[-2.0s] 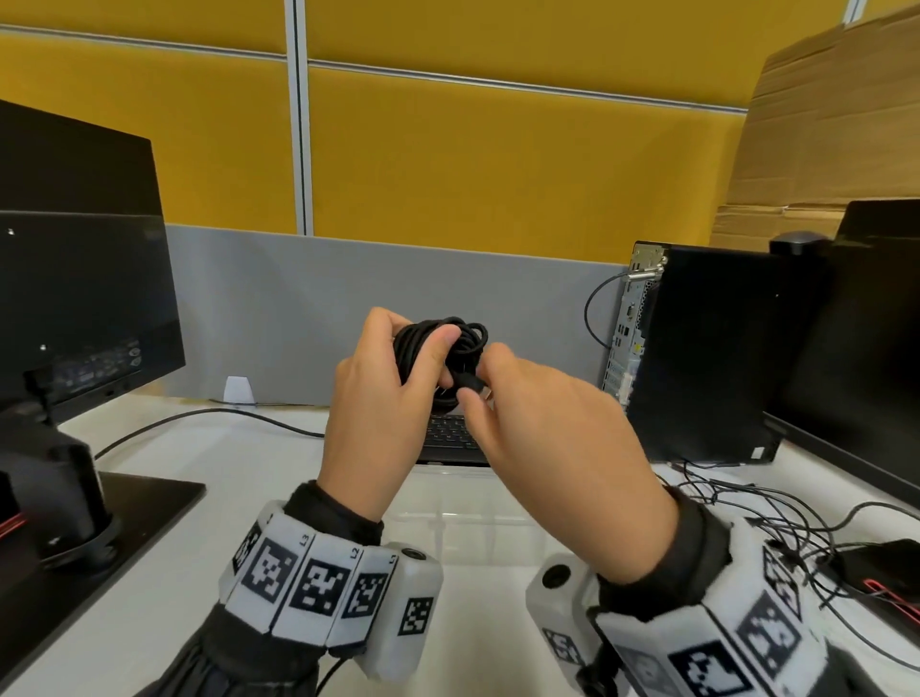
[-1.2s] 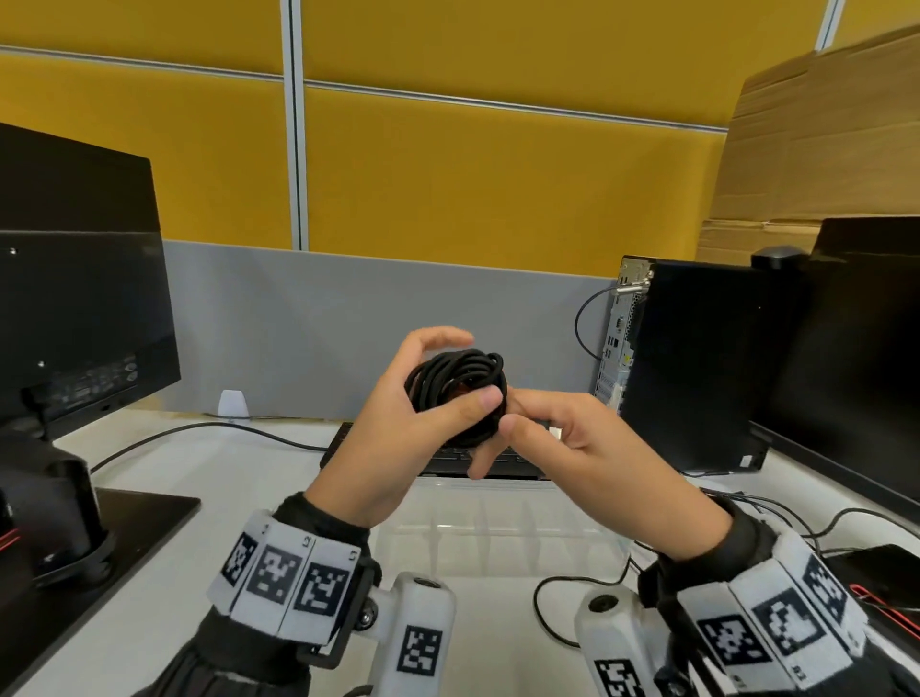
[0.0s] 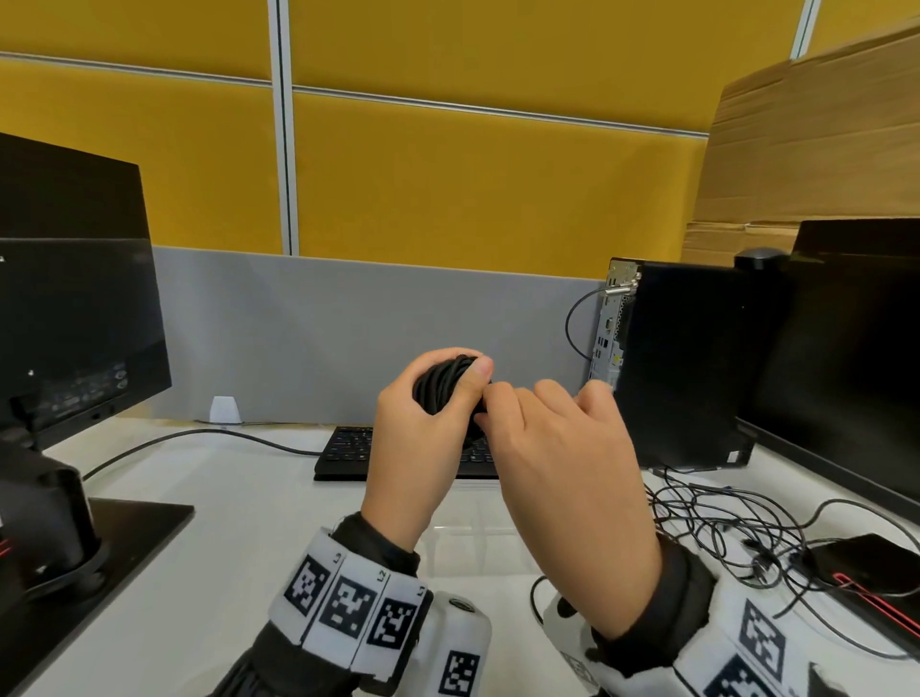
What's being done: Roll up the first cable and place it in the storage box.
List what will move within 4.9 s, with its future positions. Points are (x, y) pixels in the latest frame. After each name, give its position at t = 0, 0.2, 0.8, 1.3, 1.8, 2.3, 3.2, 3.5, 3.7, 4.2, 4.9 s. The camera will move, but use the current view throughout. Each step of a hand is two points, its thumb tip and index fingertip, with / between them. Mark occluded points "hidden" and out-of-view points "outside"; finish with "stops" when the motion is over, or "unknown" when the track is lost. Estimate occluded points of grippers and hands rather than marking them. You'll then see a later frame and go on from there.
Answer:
thick black cable: (447, 388) (450, 391) (479, 409) (449, 398) (430, 434) (404, 496) (401, 443) (403, 453) (397, 459) (383, 467) (397, 458)
left hand: (484, 359)/(487, 361) (491, 364)/(489, 373) (496, 349)/(493, 389) (465, 354)/(464, 369) (426, 404)/(425, 398) (389, 492)/(383, 483) (402, 384)/(435, 406) (404, 390)/(434, 414) (407, 401)/(421, 410) (375, 390)/(407, 431) (401, 384)/(420, 429)
right hand: (519, 411)/(511, 433) (498, 416)/(495, 442) (533, 387)/(510, 384) (481, 387)/(451, 399) (437, 410)/(433, 425) (425, 484)/(429, 481) (411, 405)/(398, 405) (405, 413)/(392, 417) (405, 422)/(399, 414) (381, 436)/(370, 410) (392, 436)/(391, 428)

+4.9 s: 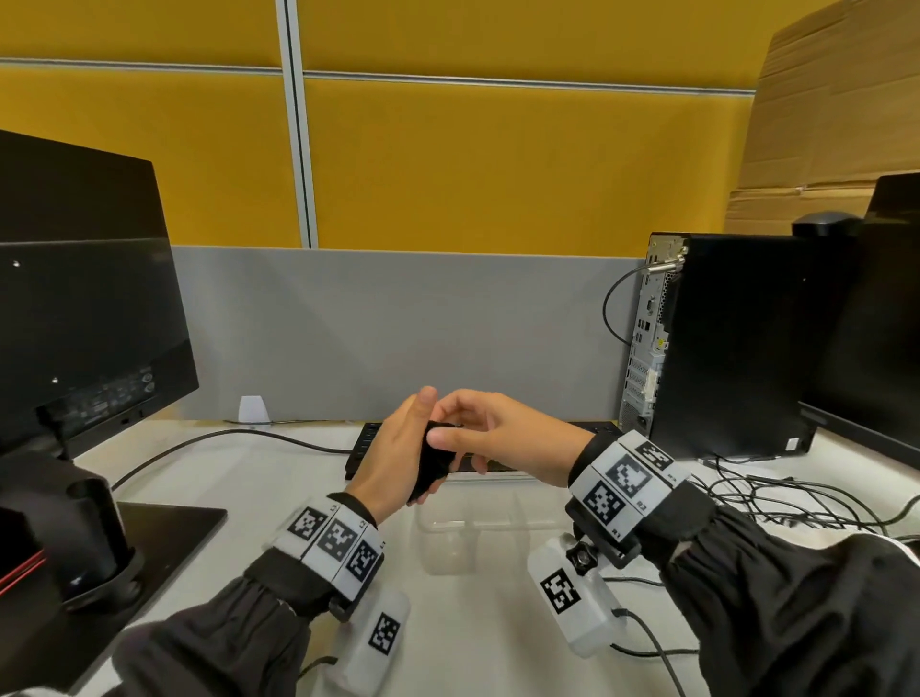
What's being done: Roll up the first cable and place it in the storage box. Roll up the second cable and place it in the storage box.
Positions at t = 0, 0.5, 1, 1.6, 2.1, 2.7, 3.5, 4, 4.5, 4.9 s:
thick black cable: (433, 458) (458, 478) (442, 492) (439, 528) (432, 537) (440, 514) stops
thin black USB cable: (762, 496) (762, 496) (762, 496) (762, 496) (762, 496) (762, 496) (677, 384) (680, 368) (593, 429) (620, 338)
left hand: (435, 378)/(456, 426) (478, 421)/(472, 455) (438, 448)/(456, 445) (419, 493)/(422, 482) (422, 497)/(422, 472) (416, 491)/(421, 478) (612, 416)/(604, 450) (463, 417)/(423, 443) (586, 414)/(569, 451) (489, 349)/(474, 390)
right hand: (427, 435)/(425, 426) (450, 481)/(454, 461) (443, 489)/(444, 479) (441, 510)/(439, 517) (432, 524)/(430, 502) (649, 573)/(635, 557) (713, 351)/(700, 345) outside (583, 431)/(570, 448) (765, 317)/(742, 335)

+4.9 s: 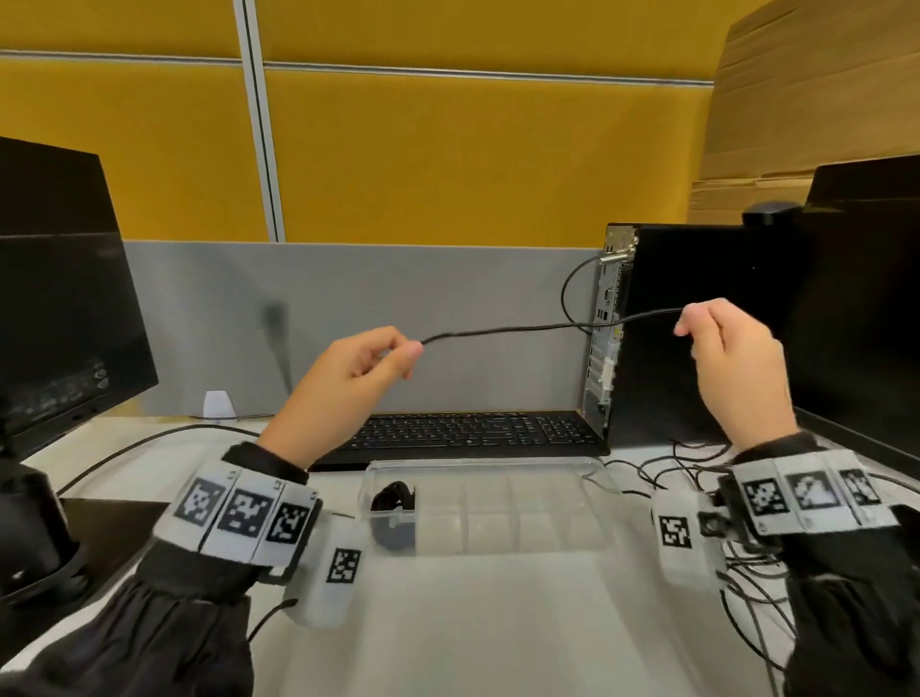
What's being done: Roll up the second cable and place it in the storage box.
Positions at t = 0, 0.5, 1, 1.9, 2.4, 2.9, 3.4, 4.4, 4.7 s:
thin black USB cable: (546, 326) (473, 314) (454, 314) (430, 353) (483, 347) (480, 382) (459, 326) (481, 362) (404, 329)
left hand: (418, 339)/(405, 379) (443, 323)/(427, 365) (409, 302)/(403, 340) (380, 268)/(428, 271) (475, 328)/(507, 387) (479, 352)/(475, 401) (400, 309)/(397, 360) (475, 311)/(523, 337) (398, 299)/(430, 299)
right hand: (691, 305)/(672, 322) (517, 314)/(506, 347) (501, 355)/(512, 259) (439, 385)/(430, 418) (522, 299)/(500, 322) (497, 366)/(504, 403) (540, 349)/(573, 399) (506, 326)/(490, 340) (455, 408)/(457, 442)

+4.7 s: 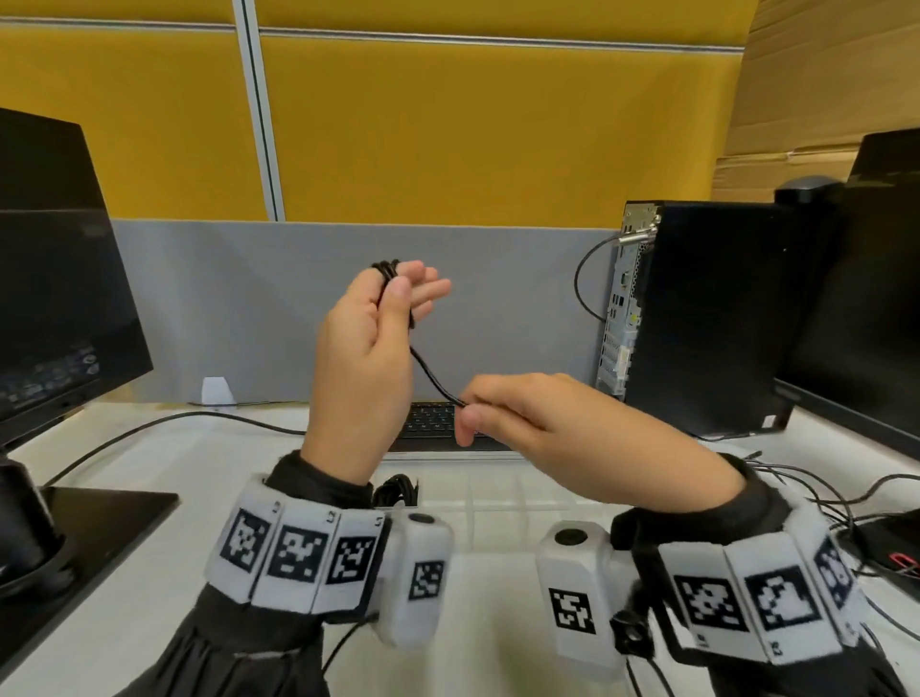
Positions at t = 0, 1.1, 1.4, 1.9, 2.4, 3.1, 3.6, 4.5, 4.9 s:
thin black USB cable: (402, 313) (489, 359) (419, 324) (493, 378) (459, 344) (384, 319) (496, 383) (262, 308) (440, 346)
left hand: (398, 280)/(433, 280) (489, 322)/(510, 380) (399, 276)/(459, 289) (492, 313)/(516, 391) (472, 312)/(501, 352) (362, 265)/(406, 275) (508, 326)/(544, 396) (252, 272)/(229, 241) (422, 291)/(459, 340)
right hand: (460, 402)/(462, 439) (521, 316)/(509, 336) (454, 415)/(452, 457) (537, 319)/(528, 316) (470, 379)/(492, 418) (468, 406)/(473, 447) (525, 304)/(529, 321) (701, 336)/(684, 358) (499, 350)/(495, 288)

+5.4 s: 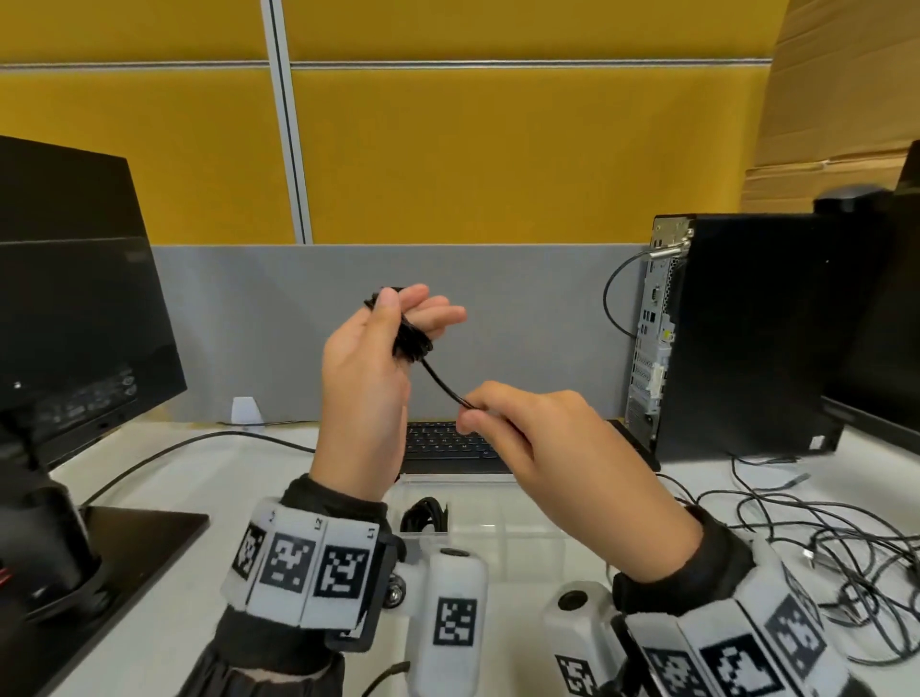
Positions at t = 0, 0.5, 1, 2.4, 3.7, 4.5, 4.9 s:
thin black USB cable: (407, 336) (512, 351) (530, 365) (459, 344) (522, 360) (514, 378) (512, 379)
left hand: (386, 286)/(433, 288) (542, 336)/(566, 399) (557, 359)/(569, 404) (475, 328)/(496, 360) (505, 341)/(535, 348) (487, 323)/(518, 343) (489, 321)/(529, 340)
right hand: (459, 409)/(459, 420) (534, 340)/(532, 368) (554, 325)/(564, 375) (502, 405)/(501, 419) (540, 334)/(532, 372) (570, 332)/(560, 340) (552, 344)/(521, 349)

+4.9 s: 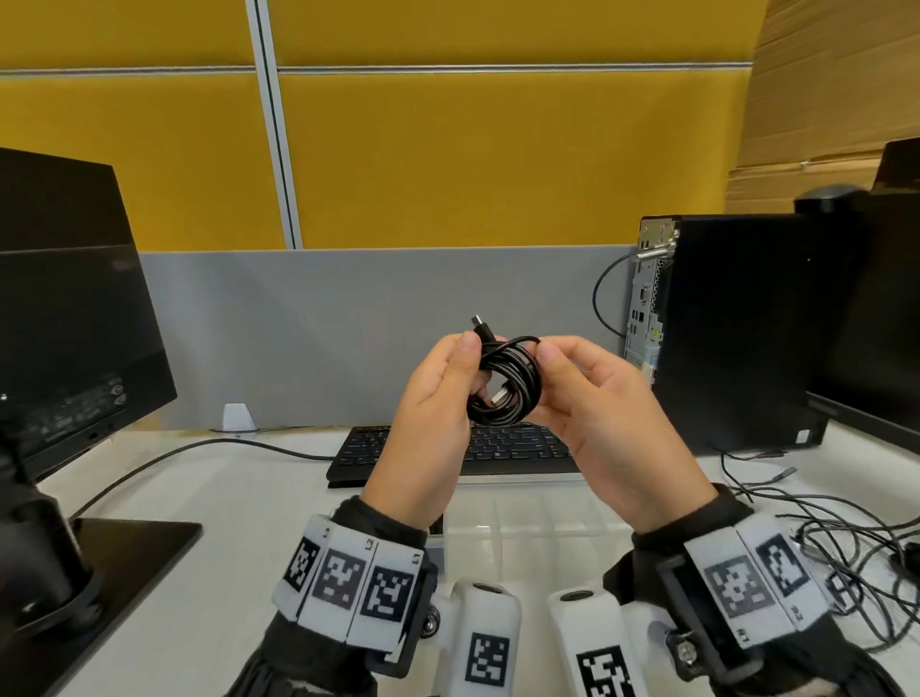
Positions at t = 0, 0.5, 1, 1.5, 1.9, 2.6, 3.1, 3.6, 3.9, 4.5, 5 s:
thin black USB cable: (503, 381) (521, 390) (508, 382) (491, 383) (472, 376) (468, 388) (460, 379) (474, 398) (470, 397) (468, 384) (487, 370)
left hand: (479, 323)/(519, 342) (494, 347)/(525, 349) (484, 347)/(509, 347) (470, 331)/(493, 332) (502, 352)/(487, 329) (484, 358)/(485, 339) (490, 368)/(483, 337) (486, 373)/(480, 364) (479, 363)/(480, 353) (447, 336)/(457, 344) (457, 331)/(471, 339)
right hand: (542, 345)/(511, 351) (523, 358)/(500, 347) (483, 413)/(494, 363) (484, 378)/(502, 376) (494, 391)/(517, 398) (503, 411)/(483, 427) (491, 385)/(470, 415) (511, 383)/(498, 414) (487, 388)/(498, 405) (518, 370)/(507, 385) (517, 359)/(476, 362)

